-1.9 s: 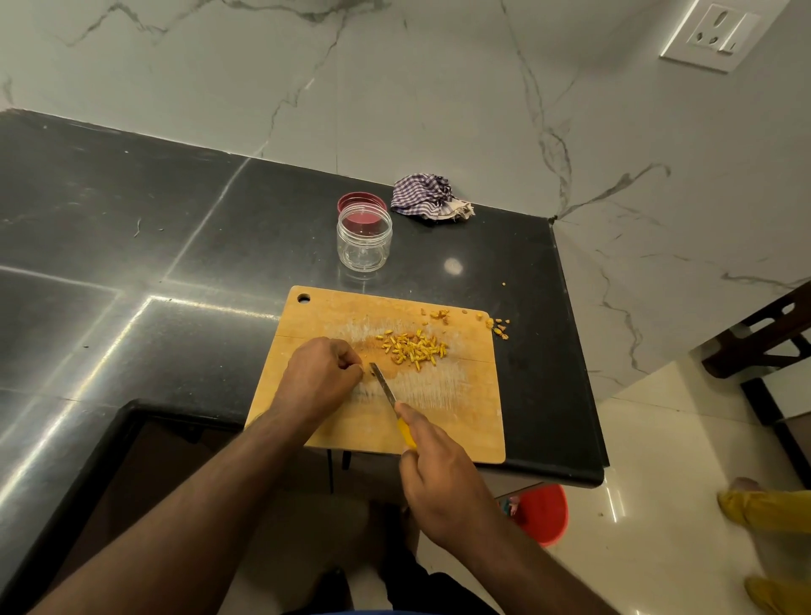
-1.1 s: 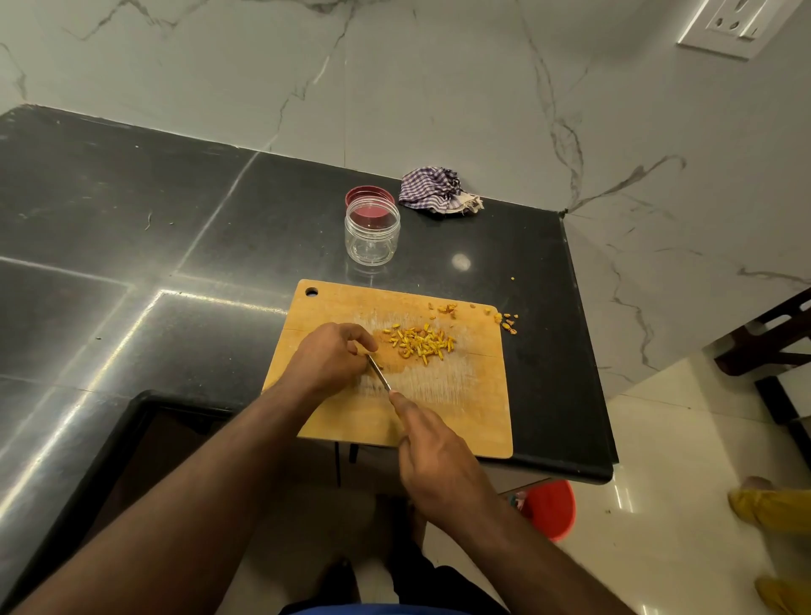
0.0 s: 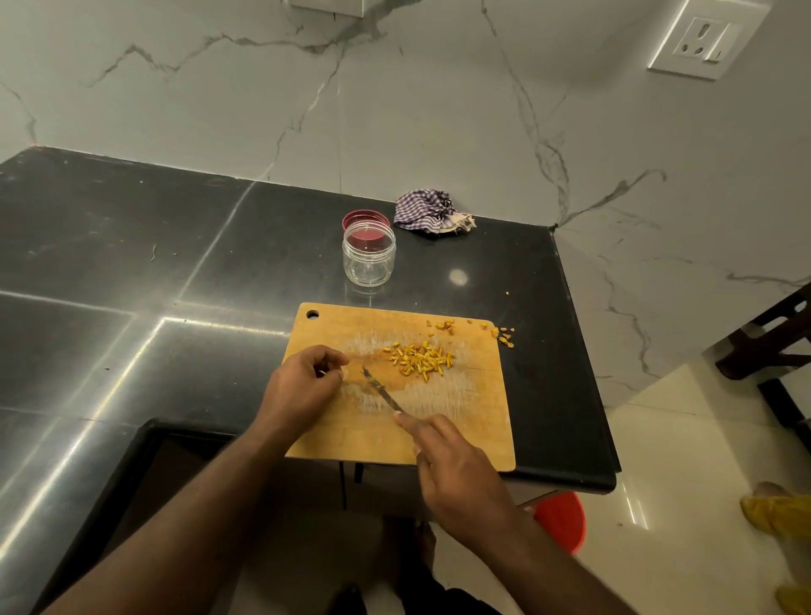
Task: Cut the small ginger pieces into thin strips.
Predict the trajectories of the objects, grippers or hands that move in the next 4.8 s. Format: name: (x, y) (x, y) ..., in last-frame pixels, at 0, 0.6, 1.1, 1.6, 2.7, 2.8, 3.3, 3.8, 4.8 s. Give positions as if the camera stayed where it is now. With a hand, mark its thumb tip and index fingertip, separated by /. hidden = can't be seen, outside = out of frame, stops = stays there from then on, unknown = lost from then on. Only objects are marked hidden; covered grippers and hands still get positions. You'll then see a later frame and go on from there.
yellow-handled knife: (394, 407) (393, 404) (493, 381) (475, 380) (462, 376) (467, 370) (477, 392) (477, 379) (479, 380)
left hand: (337, 367)/(347, 358) (339, 373)/(356, 370) (354, 371)/(360, 358) (363, 351)/(367, 340) (388, 338)/(390, 333) (391, 338)/(393, 333) (384, 335)/(389, 330) (366, 356)/(374, 343) (377, 349)/(388, 337)
right hand: (414, 448)/(393, 409) (409, 440)/(389, 400) (492, 397)/(497, 373) (483, 387)/(475, 365) (473, 383)/(460, 362) (479, 380)/(468, 359) (485, 404)/(478, 381) (486, 377)/(484, 367) (433, 351)/(418, 335)

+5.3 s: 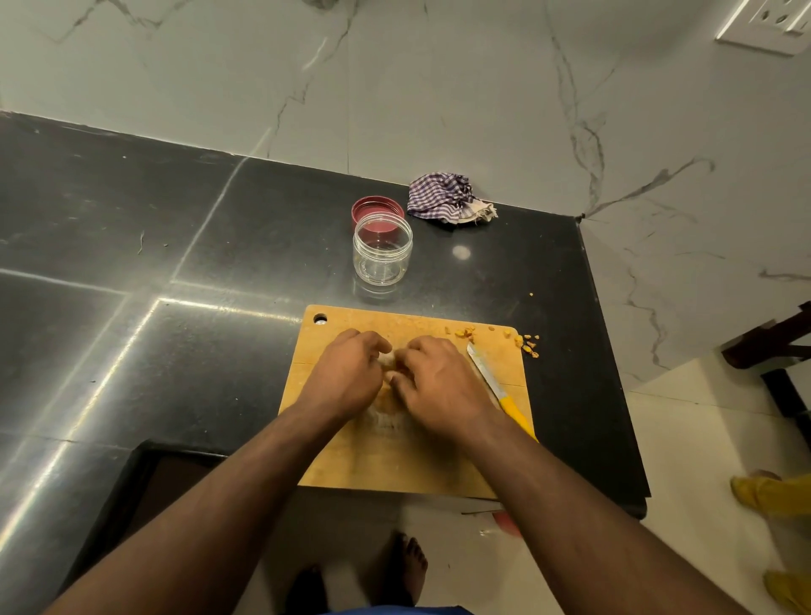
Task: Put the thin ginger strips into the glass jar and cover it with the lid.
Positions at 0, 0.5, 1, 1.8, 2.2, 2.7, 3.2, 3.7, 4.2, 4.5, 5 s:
clear glass jar: (383, 251) (383, 251) (383, 251) (384, 243) (385, 252) (343, 328) (351, 338) stops
pile of thin ginger strips: (392, 377) (422, 378) (411, 390) hidden hidden (420, 380) (421, 384) (423, 382) (347, 342) stops
left hand: (371, 355)/(387, 341) (351, 350)/(368, 334) (358, 334)/(362, 323) (421, 268)/(345, 203) (414, 255)/(349, 192) (367, 363)/(316, 266) (369, 378)/(309, 288) (373, 378)/(333, 309) (374, 376)/(338, 309) (375, 376)/(337, 310) (369, 374)/(321, 307)
right hand: (393, 368)/(395, 351) (412, 384)/(422, 349) (415, 380)/(401, 371) (422, 376)/(404, 369) (419, 379)/(402, 367) (417, 380)/(404, 357) (420, 372)/(410, 360) (418, 363)/(411, 353) (349, 323)/(336, 308) (437, 350)/(426, 346) (403, 356)/(390, 343)

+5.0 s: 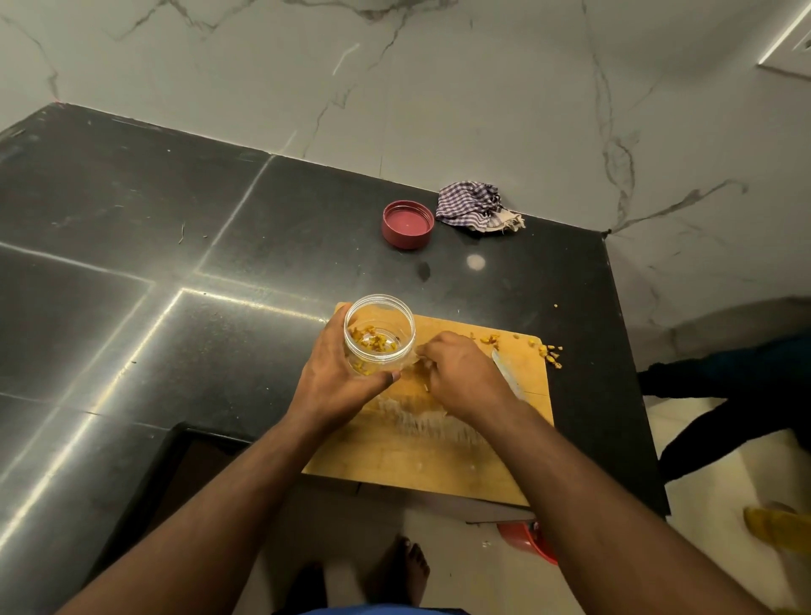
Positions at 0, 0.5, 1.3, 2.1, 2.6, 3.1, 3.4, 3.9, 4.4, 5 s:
clear glass jar: (379, 336) (380, 336) (381, 337) (382, 337) (381, 338) (381, 337) (389, 343) (394, 349) (395, 349) (392, 339)
left hand: (398, 373)/(355, 305) (400, 373)/(357, 305) (402, 373)/(359, 306) (402, 373)/(357, 306) (403, 373)/(361, 307) (403, 371)/(361, 305) (407, 383)/(368, 312) (410, 391)/(373, 311) (410, 390)/(370, 309) (411, 379)/(359, 303)
right hand: (430, 358)/(417, 344) (425, 392)/(416, 376) (439, 406)/(433, 375) (437, 412)/(429, 400) (467, 352)/(457, 340) (421, 316)/(414, 307) (469, 398)/(455, 388) (469, 368)/(464, 372) (459, 297)/(454, 283) (415, 254)/(405, 229)

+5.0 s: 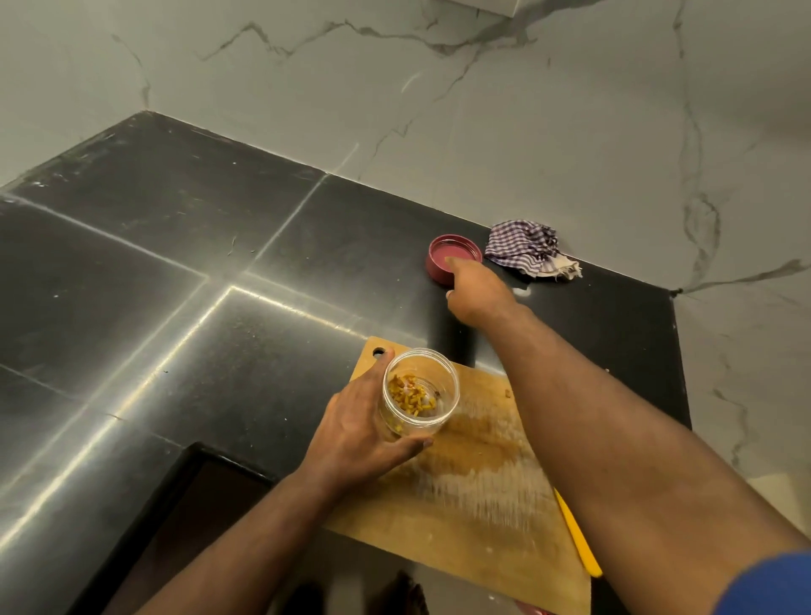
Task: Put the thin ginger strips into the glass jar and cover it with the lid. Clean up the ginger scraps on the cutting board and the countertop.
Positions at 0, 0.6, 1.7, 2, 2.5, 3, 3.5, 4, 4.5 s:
clear glass jar: (418, 394) (417, 397) (407, 413) (401, 422) (404, 424) (405, 422) (403, 418) (401, 413) (415, 324)
maroon jar lid: (452, 259) (411, 294) (424, 381) (413, 388) (415, 386) (416, 388) (410, 383) (413, 379) (422, 289)
pile of thin ginger strips: (412, 396) (407, 325) stops
left hand: (433, 439)/(390, 345) (342, 316)/(363, 333) (444, 447)/(401, 344) (447, 440)/(408, 348) (442, 437)/(400, 352) (443, 438)/(396, 347) (441, 441)/(396, 345) (442, 430)/(398, 340) (444, 337)/(398, 265)
right hand: (457, 295)/(450, 266) (444, 296)/(436, 285) (404, 432)/(440, 325) (410, 437)/(414, 325) (404, 370)/(446, 316) (406, 376)/(437, 305) (394, 416)/(407, 315) (404, 368)/(431, 311) (513, 422)/(503, 401)

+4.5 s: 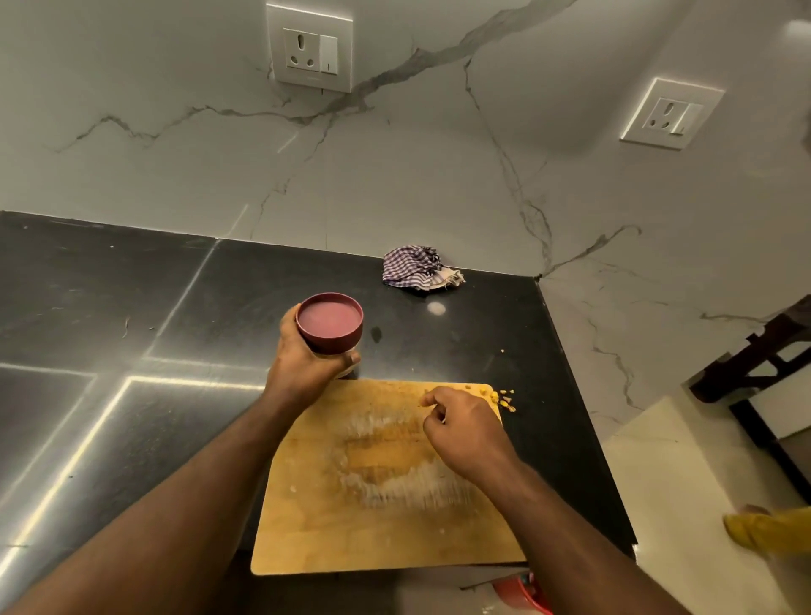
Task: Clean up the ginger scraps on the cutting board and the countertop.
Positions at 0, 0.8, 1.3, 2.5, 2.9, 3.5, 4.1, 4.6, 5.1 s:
yellow-handled knife: hidden (481, 455) (475, 453) (523, 437) (534, 445) (652, 450) (739, 491) (778, 534) outside
wooden cutting board: (390, 467) (390, 467) (390, 467) (379, 487) (368, 498) (478, 563) outside outside outside
bunch of ginger scraps: (443, 394) (443, 394) (443, 394) (446, 395) (439, 393) (536, 441) (646, 503) (698, 568) outside
left hand: (359, 358)/(303, 305) (334, 374)/(283, 324) (326, 457)/(284, 407) (273, 427)/(275, 421) (251, 438)/(265, 434) (342, 476)/(354, 472) outside outside outside
right hand: (433, 411)/(422, 397) (490, 471)/(483, 449) (471, 468)/(475, 455) (516, 454)/(520, 443) (523, 457)/(528, 447) (642, 453)/(637, 449) (760, 521)/(743, 502) (808, 576)/(797, 562) outside

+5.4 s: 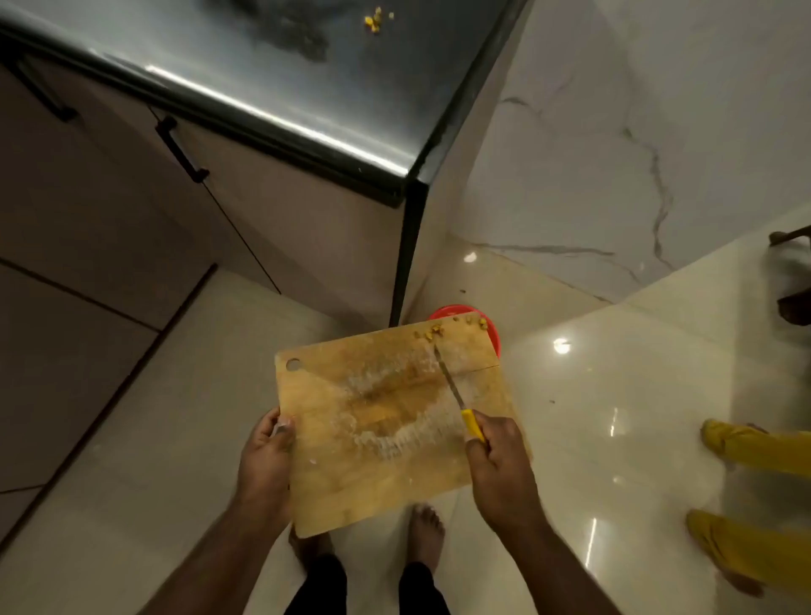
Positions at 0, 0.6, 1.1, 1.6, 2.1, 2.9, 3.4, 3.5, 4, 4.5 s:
yellow-handled knife: (466, 411) (455, 410) (464, 382) (459, 366) (470, 366) (451, 395) (462, 394) (447, 399) (318, 399) (166, 92)
wooden cutting board: (397, 417) (421, 412) (424, 397) (424, 395) (420, 397) (424, 393) (414, 405) (403, 415) (239, 450) (102, 172)
left hand: (291, 418)/(300, 406) (359, 435)/(360, 424) (375, 414)/(373, 405) (378, 406)/(376, 399) (373, 407)/(370, 400) (382, 394)/(374, 388) (358, 403)/(351, 394) (341, 413)/(335, 403) (8, 424)/(31, 414) outside
right hand: (471, 435)/(466, 407) (467, 424)/(459, 410) (475, 394)/(471, 393) (471, 380)/(465, 374) (477, 381)/(474, 378) (467, 407)/(459, 402) (468, 419)/(463, 412) (457, 424)/(453, 418) (318, 448)/(322, 434) (186, 152)/(175, 139)

